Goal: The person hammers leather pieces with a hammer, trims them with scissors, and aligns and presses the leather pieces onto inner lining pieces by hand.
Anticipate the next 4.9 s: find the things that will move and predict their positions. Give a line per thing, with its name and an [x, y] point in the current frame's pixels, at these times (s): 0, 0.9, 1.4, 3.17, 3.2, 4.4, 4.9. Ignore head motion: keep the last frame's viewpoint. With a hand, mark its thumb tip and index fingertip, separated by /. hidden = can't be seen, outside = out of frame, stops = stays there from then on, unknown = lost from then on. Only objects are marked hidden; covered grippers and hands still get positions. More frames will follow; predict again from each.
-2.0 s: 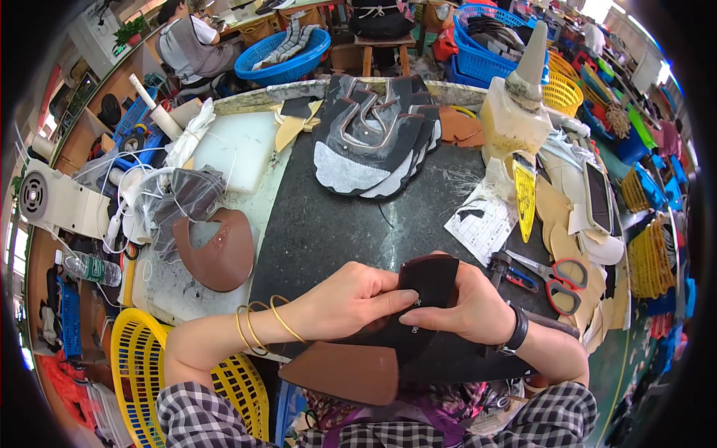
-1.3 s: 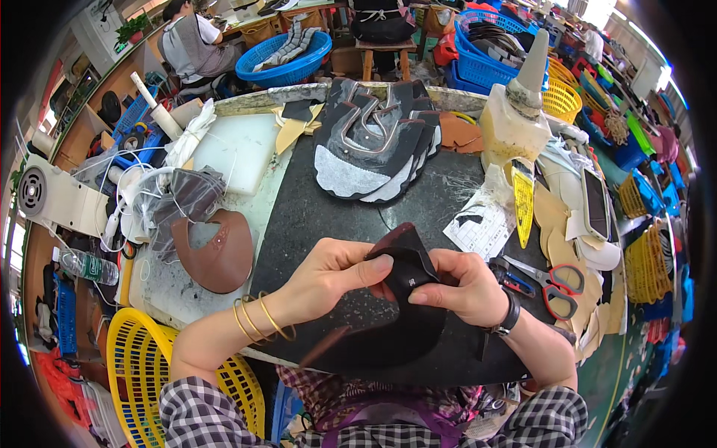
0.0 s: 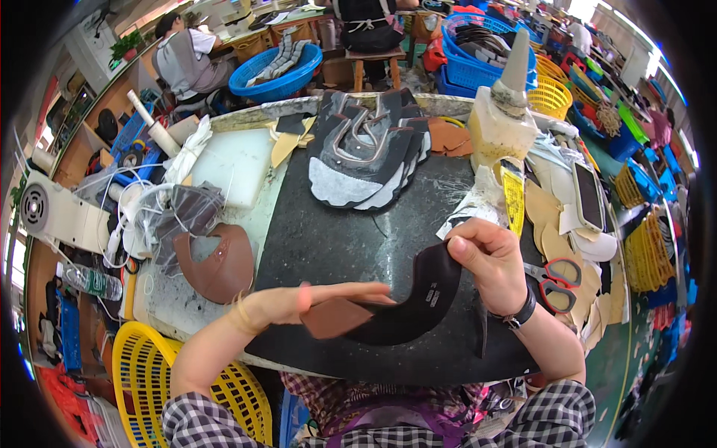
brown U-shaped leather shoe upper with black lining: [409, 314] [360, 292] [354, 287] [347, 300] [347, 300] [379, 282] [239, 230]
black-headed cobbler's hammer: [483, 327] [501, 310] [443, 307] [447, 377] [440, 383] [461, 316] [522, 294]
left hand: [327, 286]/[388, 293] [329, 353]/[355, 327] [331, 344]/[355, 324] [328, 365]/[340, 346] [328, 363]/[340, 345] [366, 314]/[375, 263] [233, 248]/[227, 216]
right hand: [443, 242]/[438, 248] [509, 325]/[506, 300] [444, 328]/[445, 310] [441, 384]/[447, 368] [437, 386]/[444, 370] [460, 328]/[464, 318] [524, 315]/[525, 286]

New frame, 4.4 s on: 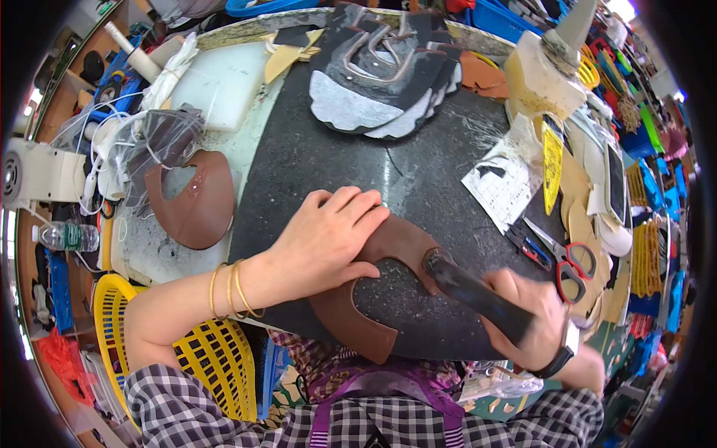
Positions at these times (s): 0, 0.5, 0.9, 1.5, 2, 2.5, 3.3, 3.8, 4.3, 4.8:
brown U-shaped leather shoe upper with black lining: [387, 235] [219, 164] [204, 171] [181, 211] [188, 206] [118, 226] [165, 175] stops
brown U-shaped leather shoe upper: [202, 206] [202, 206] [202, 206] [201, 202] [201, 199] [213, 115] [214, 220] stops
black-headed cobbler's hammer: [487, 300] [541, 275] [512, 281] stops
brown leather shoe upper with black lining and white toe patch: [364, 87] [364, 87] [364, 87] [364, 87] [364, 87] [364, 87] [379, 87] [366, 110] [389, 270] [357, 286]
left hand: [367, 273]/[386, 213] [212, 185]/[207, 146] [200, 177]/[195, 121] [176, 172]/[162, 165] [192, 170]/[166, 151] [62, 212]/[66, 180] [361, 103]/[374, 83] [348, 123]/[343, 97] [323, 299]/[355, 272] [366, 350]/[382, 324]
right hand: [475, 306]/[483, 297] [533, 297]/[541, 266] [467, 272]/[463, 240] [214, 206]/[208, 199] [218, 205]/[200, 188] [223, 139]/[234, 130] [403, 138]/[399, 129] [395, 175]/[372, 154] [414, 232]/[399, 201] [368, 273]/[381, 254]

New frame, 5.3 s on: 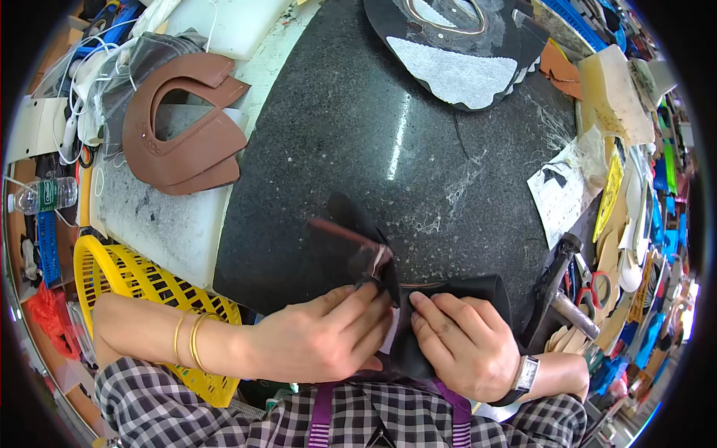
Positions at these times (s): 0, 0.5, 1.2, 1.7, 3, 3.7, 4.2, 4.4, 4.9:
brown leather shoe upper with black lining and white toe patch: [398, 305] [393, 299] [443, 316] [438, 335] [412, 338] [412, 332] [421, 325] stops
left hand: [371, 358]/[371, 310] [357, 329]/[358, 285] [406, 314]/[377, 306] [395, 327]/[369, 322] [371, 327]/[376, 309] [356, 331]/[371, 316] [346, 334]/[362, 321] [340, 328]/[359, 316] [363, 360]/[385, 331]
right hand: [429, 342]/[424, 321] [425, 343]/[424, 316] [467, 338]/[476, 299] [453, 352]/[451, 330] [426, 343]/[432, 336] [414, 343]/[422, 343] [403, 371]/[411, 364] [398, 371]/[409, 365] [409, 369]/[404, 347]

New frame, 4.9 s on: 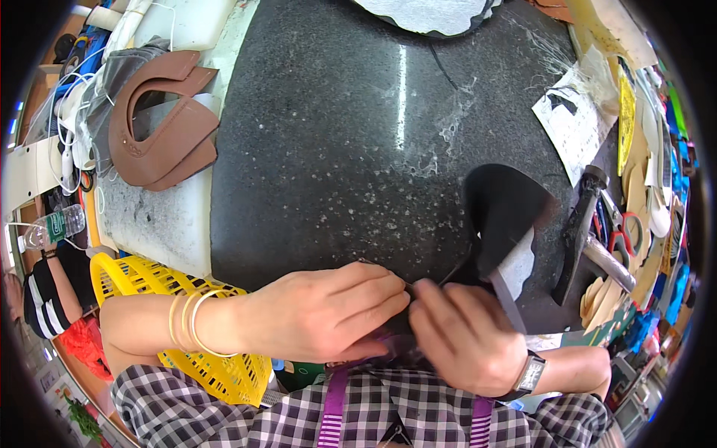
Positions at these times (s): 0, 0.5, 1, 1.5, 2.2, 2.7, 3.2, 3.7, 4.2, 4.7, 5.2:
brown leather shoe upper with black lining and white toe patch: [431, 287] [417, 299] [417, 302] [432, 300] [372, 177] [338, 172] [342, 197] [334, 210] stops
left hand: [378, 333]/[397, 298] [361, 312]/[382, 291] [321, 319]/[368, 300] [357, 335]/[393, 305] [291, 208]/[314, 175] [298, 264]/[346, 242] [324, 299]/[354, 264] [371, 299]/[391, 277] [368, 301]/[391, 284] [377, 311]/[409, 294] [387, 311]/[420, 284]
right hand: [431, 341]/[423, 316] [445, 331]/[438, 300] [461, 337]/[443, 316] [499, 332]/[481, 311] [463, 262]/[440, 237] [468, 297]/[430, 270] [454, 321]/[429, 290] [459, 302]/[452, 279] [478, 276]/[467, 268] [525, 265]/[505, 237] [468, 313]/[458, 269]

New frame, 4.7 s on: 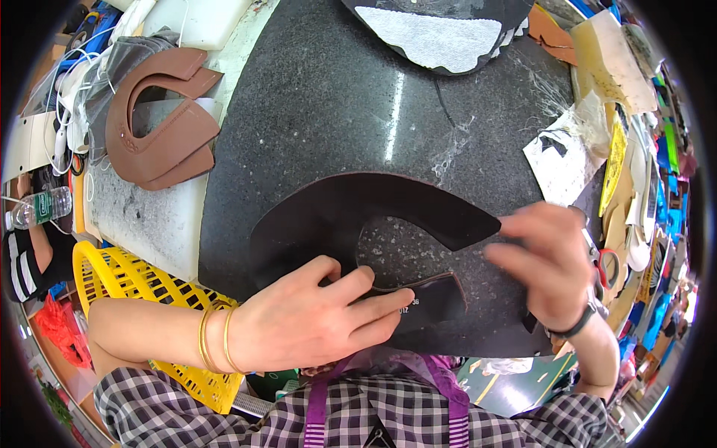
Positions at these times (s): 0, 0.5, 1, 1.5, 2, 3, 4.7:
black-headed cobbler's hammer: [596, 307] [596, 307] [596, 307] [596, 307] [596, 307] [596, 307] [536, 269]
brown leather shoe upper with black lining and white toe patch: [325, 230] [324, 233] [324, 230] [327, 231] [328, 225] [333, 229] [392, 163]
left hand: [357, 327]/[388, 314] [366, 327]/[399, 305] [367, 317]/[388, 308] [381, 332]/[391, 317] [379, 327]/[404, 308] [269, 317]/[314, 287] [349, 212]/[386, 187]
right hand: [500, 295]/[484, 270] [443, 335]/[436, 295] [457, 302]/[445, 273] [462, 295]/[458, 284] [469, 326]/[450, 308] [400, 332]/[372, 304] [486, 281]/[500, 256]

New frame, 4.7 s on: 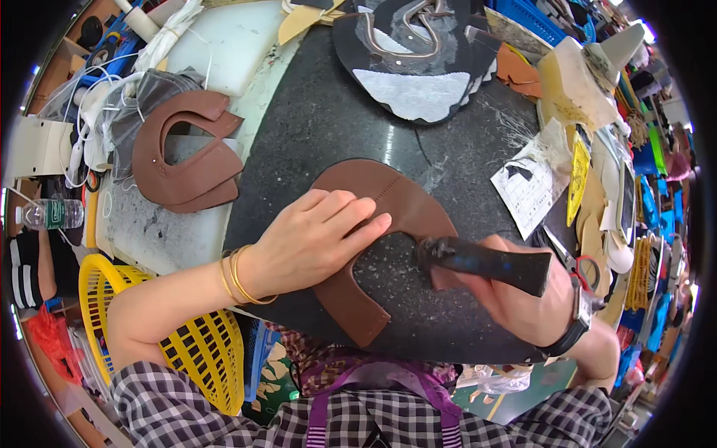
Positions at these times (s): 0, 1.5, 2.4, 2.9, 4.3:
black-headed cobbler's hammer: [495, 264] [436, 324] [482, 247] [525, 241] [532, 286]
brown leather shoe upper with black lining and white toe patch: [381, 199] [363, 210] [382, 196] [371, 188] [141, 130]
left hand: [347, 241]/[377, 219] [314, 280]/[342, 242] [354, 244]/[365, 224] [344, 237]/[346, 217] [355, 69]/[360, 60]
right hand: [462, 288]/[472, 265] [419, 334]/[424, 317] [453, 259]/[463, 245] [521, 253]/[527, 236] [406, 165]/[402, 162]

